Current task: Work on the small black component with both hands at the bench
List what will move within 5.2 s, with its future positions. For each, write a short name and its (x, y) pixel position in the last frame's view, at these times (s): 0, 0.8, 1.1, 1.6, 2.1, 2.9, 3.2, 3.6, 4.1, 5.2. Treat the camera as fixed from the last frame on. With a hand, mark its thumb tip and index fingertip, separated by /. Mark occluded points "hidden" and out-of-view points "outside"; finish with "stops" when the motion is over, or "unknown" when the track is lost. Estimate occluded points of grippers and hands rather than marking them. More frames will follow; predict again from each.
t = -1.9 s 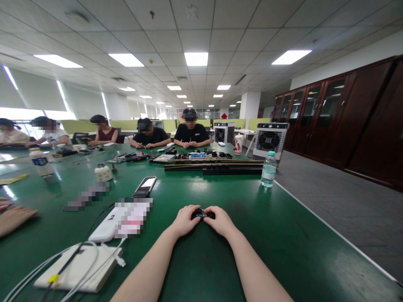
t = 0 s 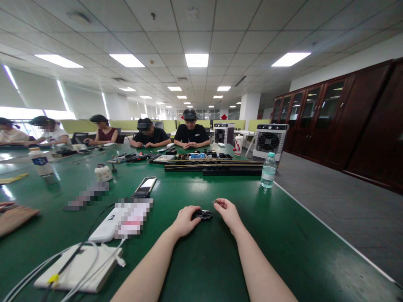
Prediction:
tiny metallic part: (214, 202) (222, 201) (222, 200) (222, 200) (216, 198) (204, 214) stops
right hand: (214, 203)/(215, 201) (222, 199)/(222, 198) (223, 198)/(222, 198) (223, 198)/(222, 199) (214, 200)/(216, 197) (206, 218)/(203, 213) (206, 218)/(203, 214) (207, 221)/(203, 215) (209, 220)/(205, 212) (209, 219)/(206, 212)

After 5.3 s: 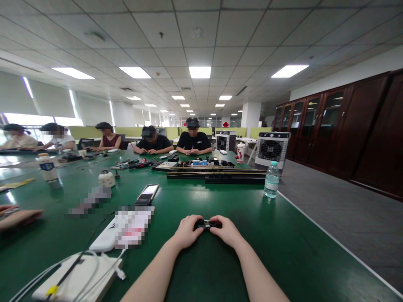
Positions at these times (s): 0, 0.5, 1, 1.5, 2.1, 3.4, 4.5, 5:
tiny metallic part: (207, 223) (206, 223) (206, 223) (207, 226) (207, 228) (207, 225) (217, 216) (223, 212)
right hand: (211, 230)/(209, 222) (212, 231)/(210, 221) (213, 231)/(209, 221) (210, 232)/(207, 227) (210, 232)/(207, 227) (209, 230)/(207, 226) (217, 218)/(218, 216) (221, 214)/(222, 212)

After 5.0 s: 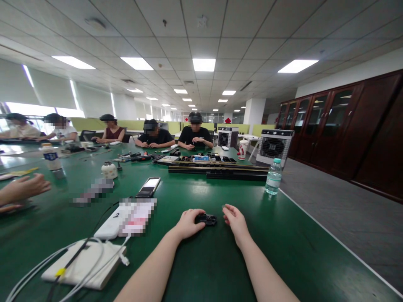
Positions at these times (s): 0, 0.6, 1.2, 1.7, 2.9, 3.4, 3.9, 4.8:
tiny metallic part: (224, 206) (224, 207) (224, 206) (217, 207) (209, 219) stops
right hand: (223, 208)/(224, 206) (224, 207)/(225, 206) (223, 208)/(224, 206) (217, 209)/(217, 207) (211, 225)/(208, 222) (212, 225)/(208, 221) (216, 226)/(212, 216) (216, 225)/(212, 217)

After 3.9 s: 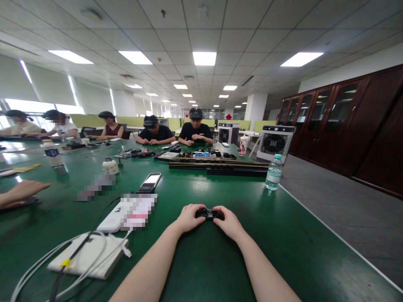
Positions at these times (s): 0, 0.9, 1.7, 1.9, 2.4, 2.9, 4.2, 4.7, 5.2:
tiny metallic part: (210, 212) (210, 213) (211, 214) (211, 217) (211, 217) (212, 212) (218, 206) stops
right hand: (216, 220)/(212, 210) (216, 219)/(212, 212) (214, 221)/(210, 214) (213, 221)/(210, 216) (212, 220)/(209, 217) (214, 215)/(212, 211) (218, 206)/(219, 204) (220, 205)/(221, 203) (221, 204)/(221, 203)

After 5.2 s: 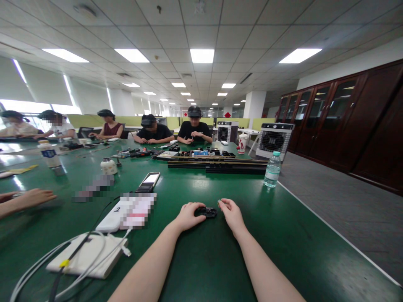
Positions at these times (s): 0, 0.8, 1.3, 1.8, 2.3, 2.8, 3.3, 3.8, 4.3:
tiny metallic part: (219, 201) (218, 200) (213, 204) (209, 211) stops
right hand: (219, 201)/(220, 201) (218, 201)/(220, 200) (214, 208)/(212, 203) (211, 215)/(208, 212) (212, 216)/(208, 213) (211, 218)/(207, 213) (215, 219)/(210, 209) (216, 218)/(210, 209) (212, 218)/(209, 212)

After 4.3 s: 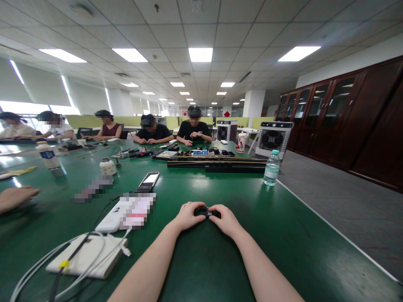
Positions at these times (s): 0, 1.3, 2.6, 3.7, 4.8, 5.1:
tiny metallic part: (210, 213) (214, 206) (218, 203) (211, 206) (209, 211) (208, 209)
right hand: (211, 217)/(208, 211) (214, 209)/(213, 205) (218, 204)/(219, 202) (213, 209)/(211, 204) (211, 218)/(206, 209) (214, 215)/(211, 206)

